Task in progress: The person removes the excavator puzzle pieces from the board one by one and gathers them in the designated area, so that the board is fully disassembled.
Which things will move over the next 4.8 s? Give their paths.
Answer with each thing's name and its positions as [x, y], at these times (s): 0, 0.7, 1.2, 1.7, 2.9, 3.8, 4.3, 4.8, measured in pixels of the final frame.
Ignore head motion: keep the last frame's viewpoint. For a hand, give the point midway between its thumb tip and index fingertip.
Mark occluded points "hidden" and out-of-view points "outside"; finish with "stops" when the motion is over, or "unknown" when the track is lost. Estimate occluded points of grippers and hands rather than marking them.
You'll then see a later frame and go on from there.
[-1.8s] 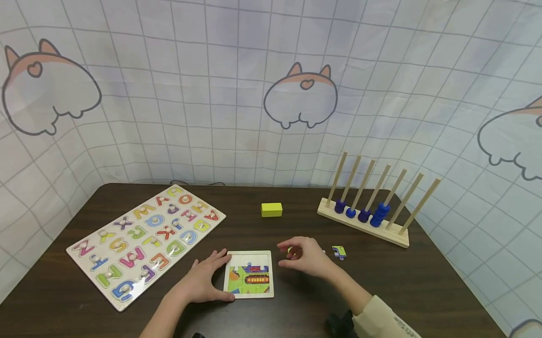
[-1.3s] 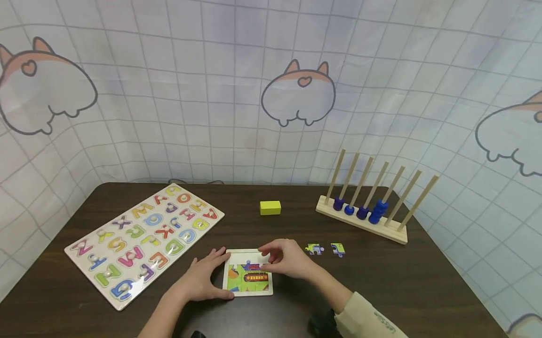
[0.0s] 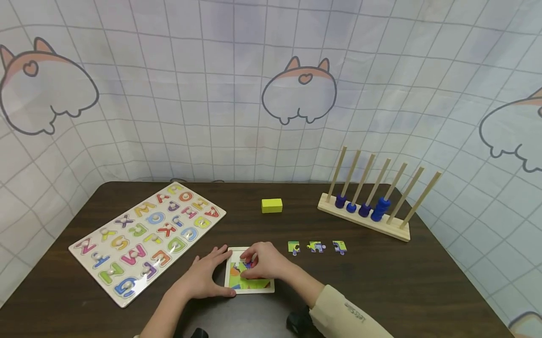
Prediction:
green and orange puzzle piece: [237, 269] [237, 269] [238, 270] [238, 268] [243, 265] [272, 265] [291, 266] [297, 266]
right hand: [242, 264] [240, 267] [239, 266] [239, 266] [246, 262] [274, 263] [291, 263] [296, 263]

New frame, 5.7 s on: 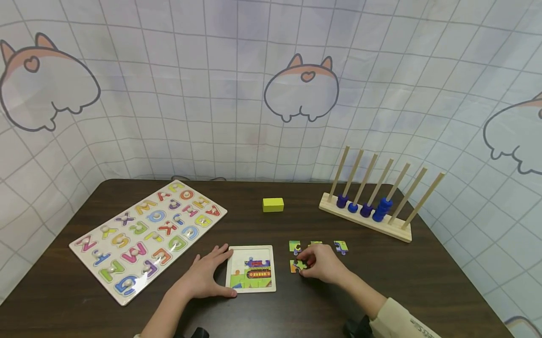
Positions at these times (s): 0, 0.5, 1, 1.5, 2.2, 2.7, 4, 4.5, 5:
purple and green puzzle piece with orange tab: [252, 267] [252, 267] [252, 267] [252, 267] [252, 267] [252, 266] [252, 264] [253, 264] [263, 261]
right hand: [297, 263] [293, 262] [283, 260] [266, 260] [252, 262] [252, 264] [253, 263] [255, 260] [266, 257]

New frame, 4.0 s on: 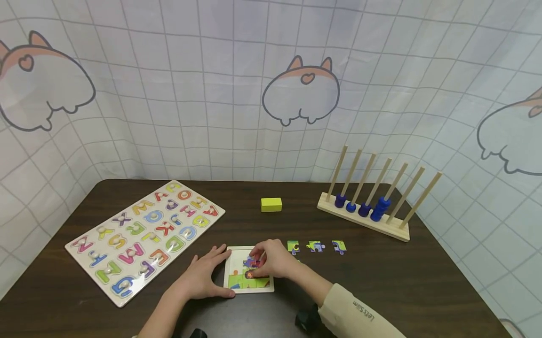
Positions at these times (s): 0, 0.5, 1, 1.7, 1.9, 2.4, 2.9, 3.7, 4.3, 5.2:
purple and green puzzle piece with orange tab: [250, 265] [251, 264] [261, 261] [282, 261] [289, 261] [305, 260] [318, 261] stops
right hand: [251, 263] [253, 260] [264, 258] [283, 258] [290, 258] [305, 258] [317, 258] [320, 259] [320, 259] [310, 258]

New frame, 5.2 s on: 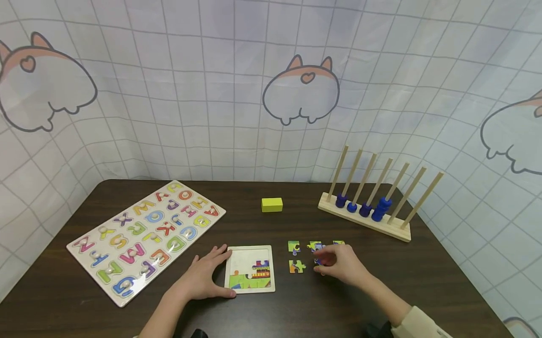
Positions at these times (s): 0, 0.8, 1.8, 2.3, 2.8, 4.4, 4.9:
purple and blue striped puzzle piece: [262, 265] [262, 265] [262, 265] [262, 265] [261, 266] [287, 263] [305, 262]
right hand: [311, 259] [286, 261] [263, 263] [262, 264] [261, 265] [287, 261] [305, 260]

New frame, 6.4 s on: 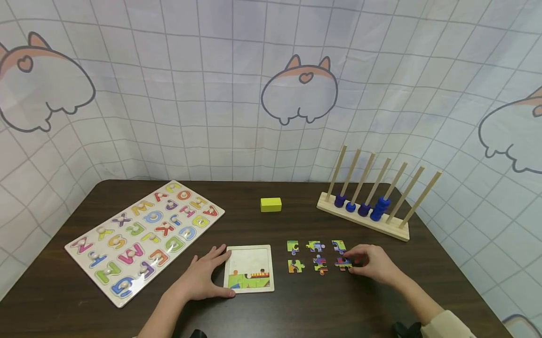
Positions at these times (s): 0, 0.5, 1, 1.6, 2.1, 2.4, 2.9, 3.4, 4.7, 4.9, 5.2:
right hand: [342, 259] [343, 258] [342, 258] [326, 256] [304, 261] [290, 266] [264, 270] [246, 272] [238, 275] stops

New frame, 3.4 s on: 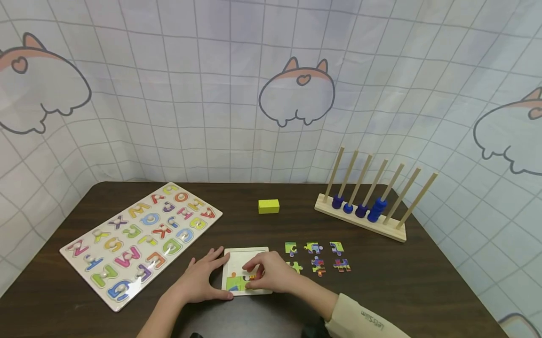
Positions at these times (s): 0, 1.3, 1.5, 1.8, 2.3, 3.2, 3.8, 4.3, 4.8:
green puzzle piece with blue corner: [233, 284] [232, 282] [232, 282] [233, 282] [234, 281] [253, 281] [274, 281] [293, 287] [297, 290]
right hand: [244, 274] [236, 277] [235, 277] [235, 277] [234, 276] [254, 275] [274, 275] [291, 280] [295, 285]

